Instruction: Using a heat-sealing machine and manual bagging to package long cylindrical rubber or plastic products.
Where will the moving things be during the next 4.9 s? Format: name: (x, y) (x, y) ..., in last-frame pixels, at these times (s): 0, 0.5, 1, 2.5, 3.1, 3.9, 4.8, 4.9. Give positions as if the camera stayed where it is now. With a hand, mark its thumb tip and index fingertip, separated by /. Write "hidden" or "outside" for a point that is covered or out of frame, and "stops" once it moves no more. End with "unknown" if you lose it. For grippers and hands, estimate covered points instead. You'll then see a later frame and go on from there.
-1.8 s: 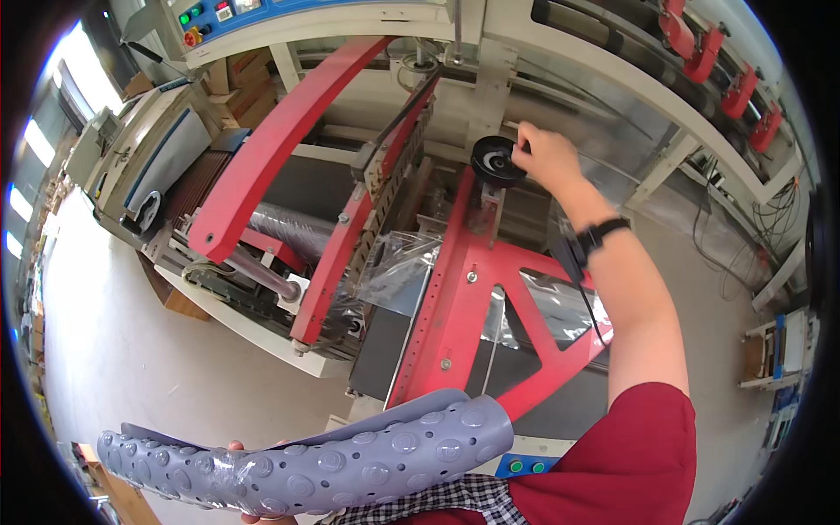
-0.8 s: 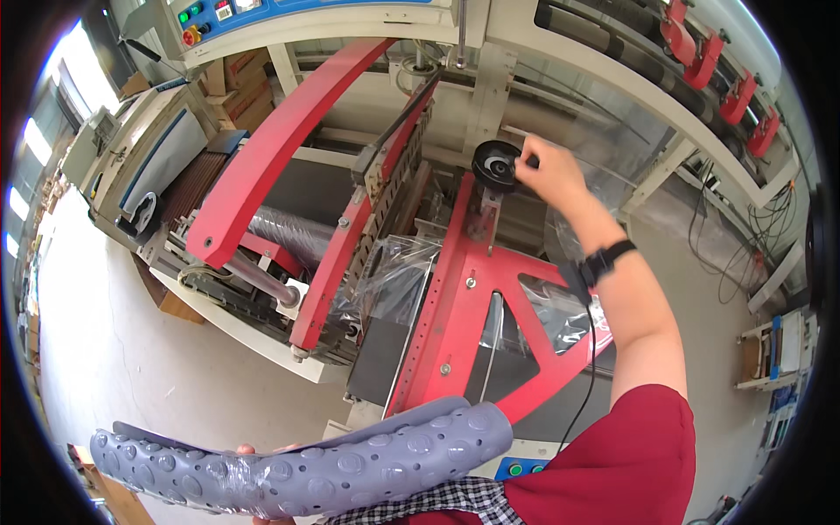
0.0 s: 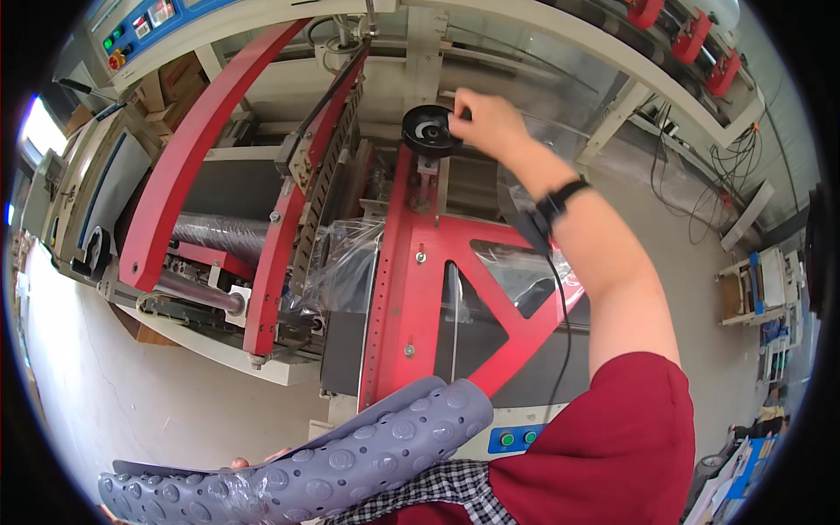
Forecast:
rolled gray-purple bath mat: (308, 475) (300, 480) (299, 481) (304, 488) (309, 506) (535, 515) (549, 506) (559, 498)
left hand: (269, 482)/(244, 461) (244, 476)/(250, 459) (240, 483)/(243, 460) (251, 495)/(261, 457) outside/(402, 483) (433, 415)/(451, 409) (429, 477)/(428, 480) (404, 515)/(395, 502)
right hand: (441, 126)/(449, 117) (433, 109)/(442, 103) (413, 130)/(422, 123) (411, 128)/(424, 117) outside/(446, 460) outside outside outside

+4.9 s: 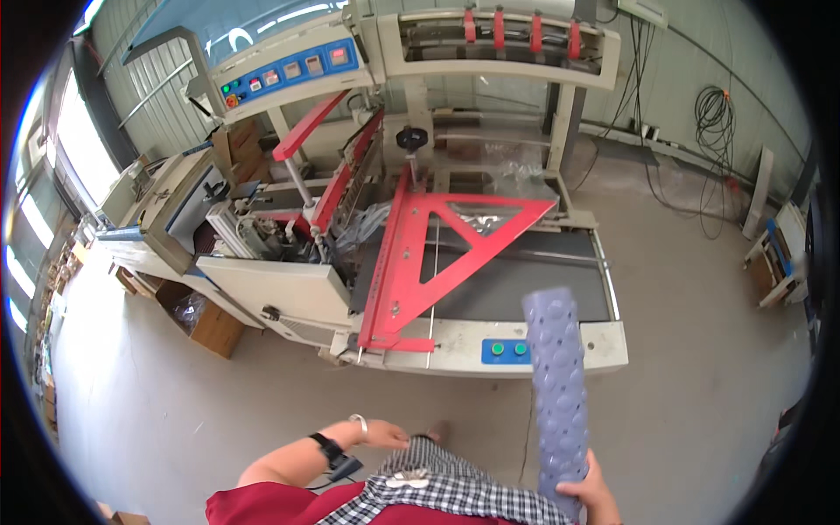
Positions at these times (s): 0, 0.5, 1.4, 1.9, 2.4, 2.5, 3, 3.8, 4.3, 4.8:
rolled gray-purple bath mat: (559, 394) (522, 365) (522, 328) (537, 322) (550, 336) (544, 345) (596, 293) (583, 249) (532, 235) (524, 249)
left hand: (408, 442)/(403, 440) (375, 252)/(380, 266) (238, 113)/(232, 113) (234, 102)/(229, 107) (235, 102)/(233, 99) (223, 99)/(218, 93) (318, 265)/(332, 248) (332, 306)/(335, 321) (352, 286)/(367, 307) (371, 266)/(383, 270)
right hand: (556, 488)/(572, 447) (472, 456)/(514, 425) (454, 427)/(494, 411) (489, 375)/(522, 362) (512, 385)/(547, 368) (514, 392)/(551, 374) (610, 337)/(628, 306) (613, 263)/(604, 237) (559, 251)/(549, 223) (583, 270)/(601, 251)

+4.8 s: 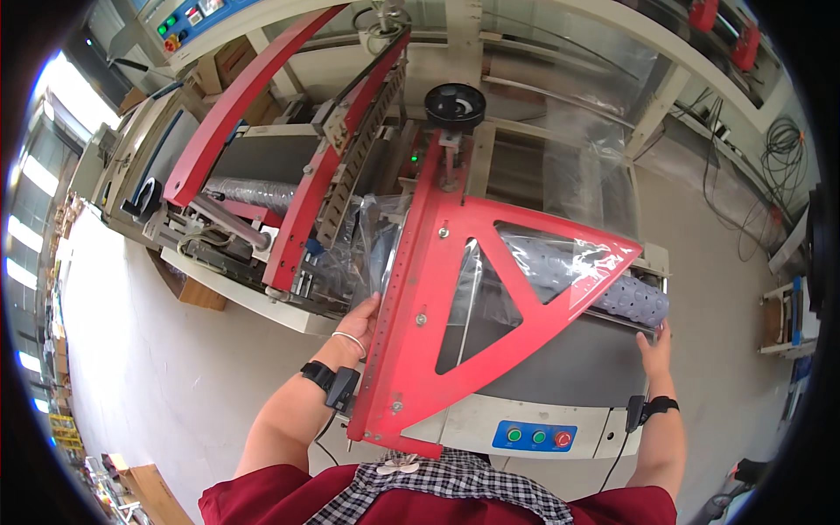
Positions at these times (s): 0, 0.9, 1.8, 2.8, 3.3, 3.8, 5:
rolled gray-purple bath mat: (577, 278) (212, 192) stops
left hand: (375, 293)/(391, 299) (363, 288)/(373, 291) (365, 282)/(374, 290) (271, 413)/(289, 396) (113, 176)/(117, 165) (202, 34)/(198, 35) (99, 159)/(100, 162)
right hand: (636, 337)/(662, 316) (607, 297)/(597, 289) (562, 402)/(558, 392) (447, 517)/(447, 511) (387, 492)/(391, 488) (370, 471)/(365, 470) (518, 449)/(528, 432)

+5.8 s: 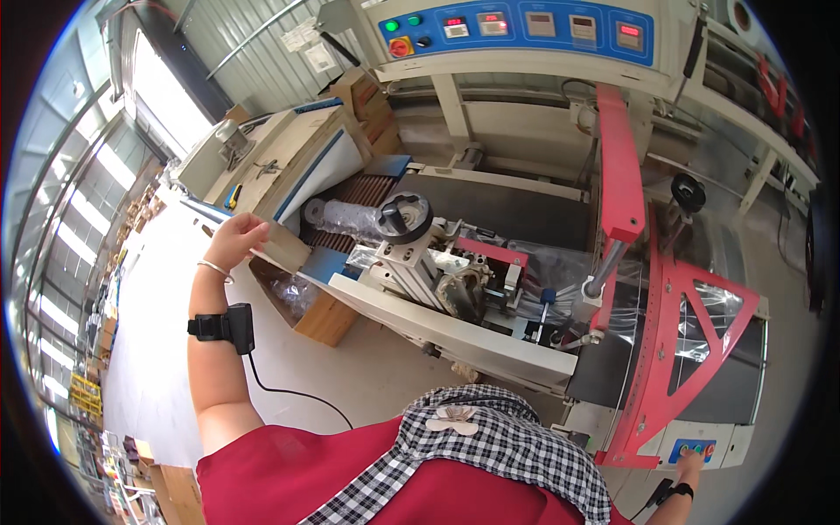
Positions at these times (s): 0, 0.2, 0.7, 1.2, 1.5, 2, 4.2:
left hand: (266, 225)/(265, 231) (265, 233)/(264, 238) (259, 254)/(258, 258) (334, 230)/(336, 231) (398, 225)/(404, 227) (362, 237)/(364, 230) (188, 338)/(190, 340)
right hand: (681, 460)/(683, 455) (683, 459)/(685, 457) (685, 453)/(686, 450) (650, 506)/(657, 509) outside (470, 522)/(478, 523) (247, 270)/(252, 270)

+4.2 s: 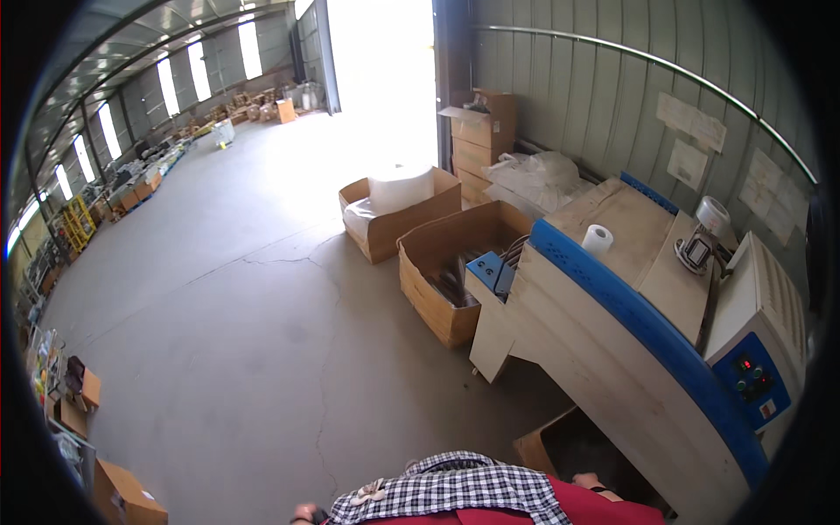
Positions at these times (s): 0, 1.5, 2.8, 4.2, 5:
rolled gray-purple bath mat: (703, 491) (703, 491) (703, 491) (703, 491) (495, 232)
left hand: (303, 478)/(299, 475) (398, 210)/(398, 208) (459, 197)/(474, 183) (494, 235)/(500, 235) (477, 223)/(489, 223)
right hand: (561, 476)/(562, 474) (432, 362)/(430, 365) (415, 368)/(412, 372) (415, 364)/(413, 368) (413, 330)/(413, 338)

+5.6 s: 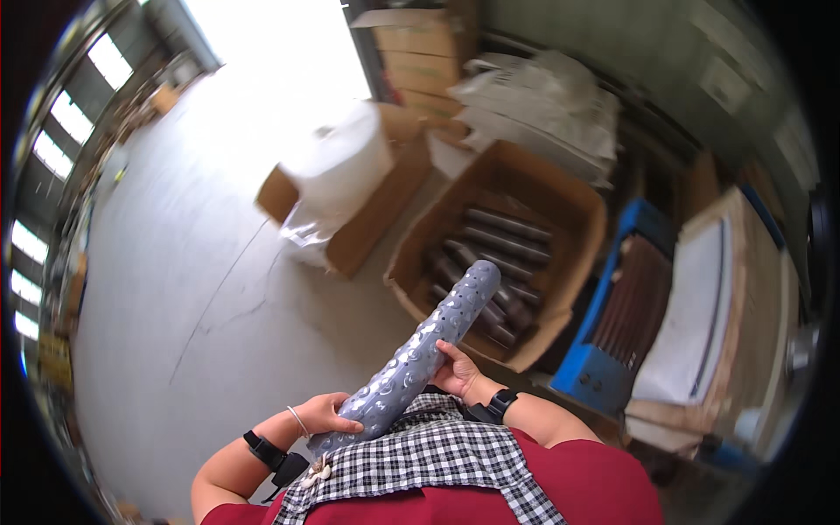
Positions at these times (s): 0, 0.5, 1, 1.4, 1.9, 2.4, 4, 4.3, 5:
rolled gray-purple bath mat: (413, 361) (248, 393) (142, 406) (101, 409) (92, 403) (88, 426) (91, 464) (94, 473) hidden
left hand: (359, 429)/(357, 406) (246, 499)/(263, 480) (198, 506)/(192, 487) (172, 490)/(175, 488) (131, 459)/(132, 462) (122, 472)/(123, 475) (102, 486)/(102, 486) unknown
right hand: (439, 343)/(425, 338) (246, 391)/(243, 376) (133, 412)/(132, 403) (105, 422)/(103, 416) (86, 406)/(86, 400) (81, 422)/(83, 423) (85, 452)/(87, 454) (89, 463)/(91, 465) unknown

